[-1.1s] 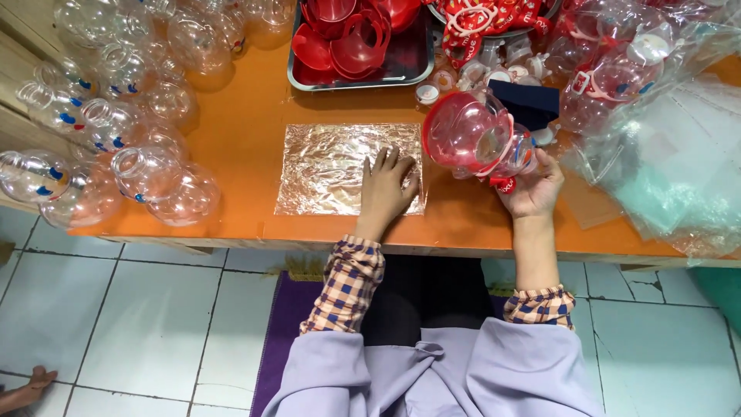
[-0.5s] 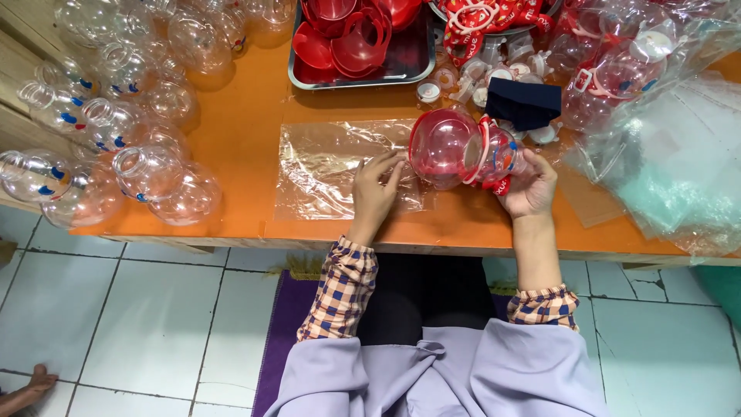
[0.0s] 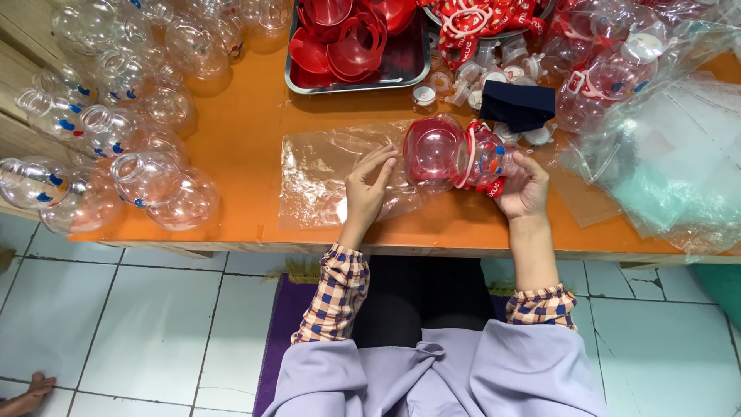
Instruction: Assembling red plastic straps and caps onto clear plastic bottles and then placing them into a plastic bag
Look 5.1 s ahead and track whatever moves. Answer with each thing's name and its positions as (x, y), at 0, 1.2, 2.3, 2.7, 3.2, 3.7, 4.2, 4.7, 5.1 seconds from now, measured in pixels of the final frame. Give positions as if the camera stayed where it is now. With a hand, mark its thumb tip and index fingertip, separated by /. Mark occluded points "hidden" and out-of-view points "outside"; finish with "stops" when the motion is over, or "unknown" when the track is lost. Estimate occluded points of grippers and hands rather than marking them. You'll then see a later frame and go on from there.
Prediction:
clear plastic bag: (353, 174) (349, 157) (354, 135) (362, 120) (365, 131) (372, 114) (370, 111) (370, 123) (368, 117)
left hand: (393, 161)/(398, 152) (420, 174)/(422, 124) (437, 189)/(450, 125) (410, 206)/(425, 139) (432, 211)/(444, 145) (437, 201)/(423, 201) (440, 186)/(440, 192) (447, 196)/(445, 198) (452, 188)/(451, 191)
right hand: (515, 154)/(507, 143) (512, 160)/(509, 145) (515, 161)/(515, 144) (516, 157)/(516, 145) (518, 152)/(515, 140) (521, 150)/(520, 140) stops

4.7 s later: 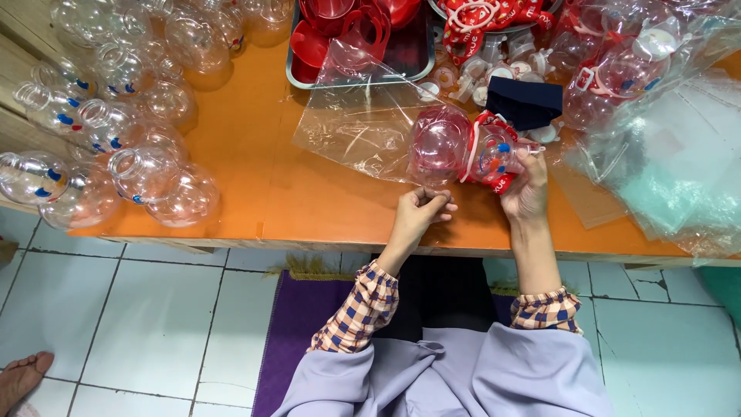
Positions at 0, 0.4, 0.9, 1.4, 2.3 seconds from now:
clear plastic bag: (373, 119) (370, 113) (374, 128) (360, 141) (363, 127)
left hand: (450, 194)/(448, 197) (455, 187)/(454, 189) (452, 206)/(443, 205) (452, 146)/(450, 122) (412, 203)/(450, 145)

